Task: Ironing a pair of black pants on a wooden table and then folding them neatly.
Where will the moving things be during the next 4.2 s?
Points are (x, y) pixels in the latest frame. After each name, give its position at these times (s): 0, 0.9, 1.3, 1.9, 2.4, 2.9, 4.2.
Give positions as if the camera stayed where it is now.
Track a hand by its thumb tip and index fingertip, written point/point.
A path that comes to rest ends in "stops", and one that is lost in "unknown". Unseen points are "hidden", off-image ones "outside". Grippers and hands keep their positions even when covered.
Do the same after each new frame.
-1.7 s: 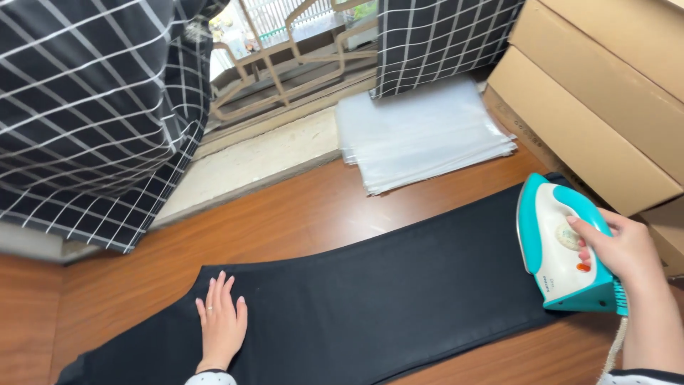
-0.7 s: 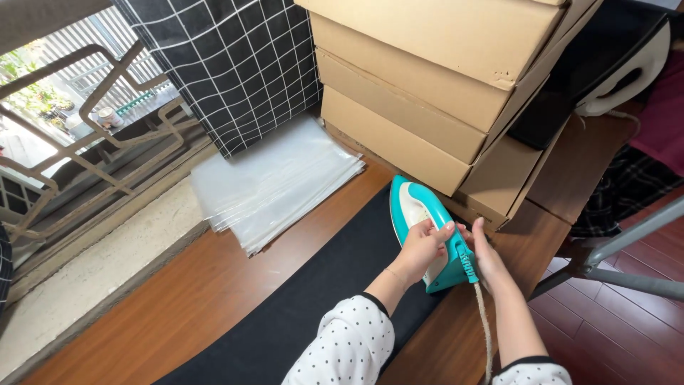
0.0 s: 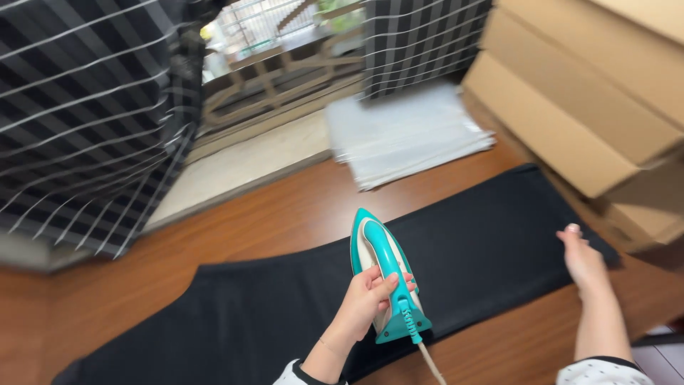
teal and white iron: (387, 276) (191, 363) outside outside outside (270, 379) (573, 246)
left hand: (399, 274)/(406, 271) (191, 363)/(213, 349) outside outside outside (225, 321)/(234, 305) (532, 271)/(528, 247)
right hand: (570, 225)/(558, 233) (348, 257)/(347, 243) (358, 252)/(355, 239) (137, 384)/(143, 352) outside (268, 382)/(283, 352) (588, 232)/(586, 232)

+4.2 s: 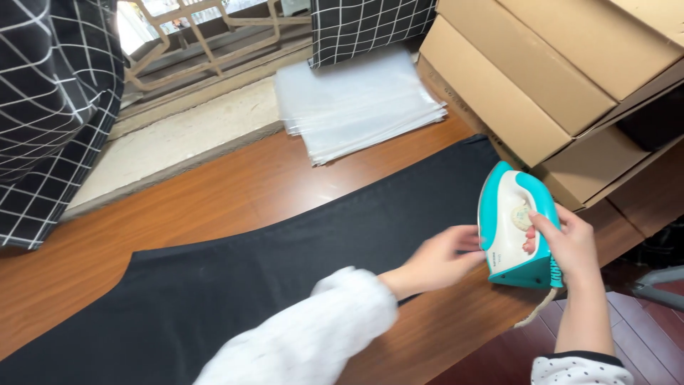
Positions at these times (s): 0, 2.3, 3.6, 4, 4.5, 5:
teal and white iron: (517, 227) outside (670, 238) (636, 246) (571, 227) (571, 227)
black pants: (256, 289) (256, 289) (256, 289) (256, 289) (256, 289) (287, 289)
left hand: (479, 254)/(477, 229) outside (360, 313)/(365, 304) (327, 297)/(333, 289) (97, 339)/(87, 325) (118, 340)/(99, 327)

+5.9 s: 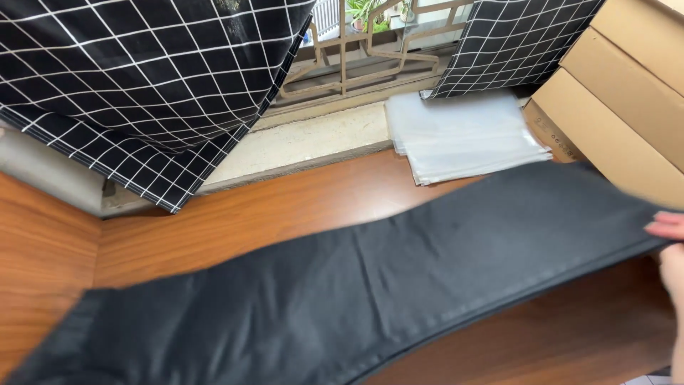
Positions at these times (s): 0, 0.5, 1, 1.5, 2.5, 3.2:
black pants: (358, 294) (357, 304) (368, 307) stops
right hand: (659, 241)/(650, 230) (610, 260)/(619, 275) (544, 258)/(564, 241) (510, 255)/(522, 237) (410, 271)/(416, 243) (421, 283)/(431, 261)

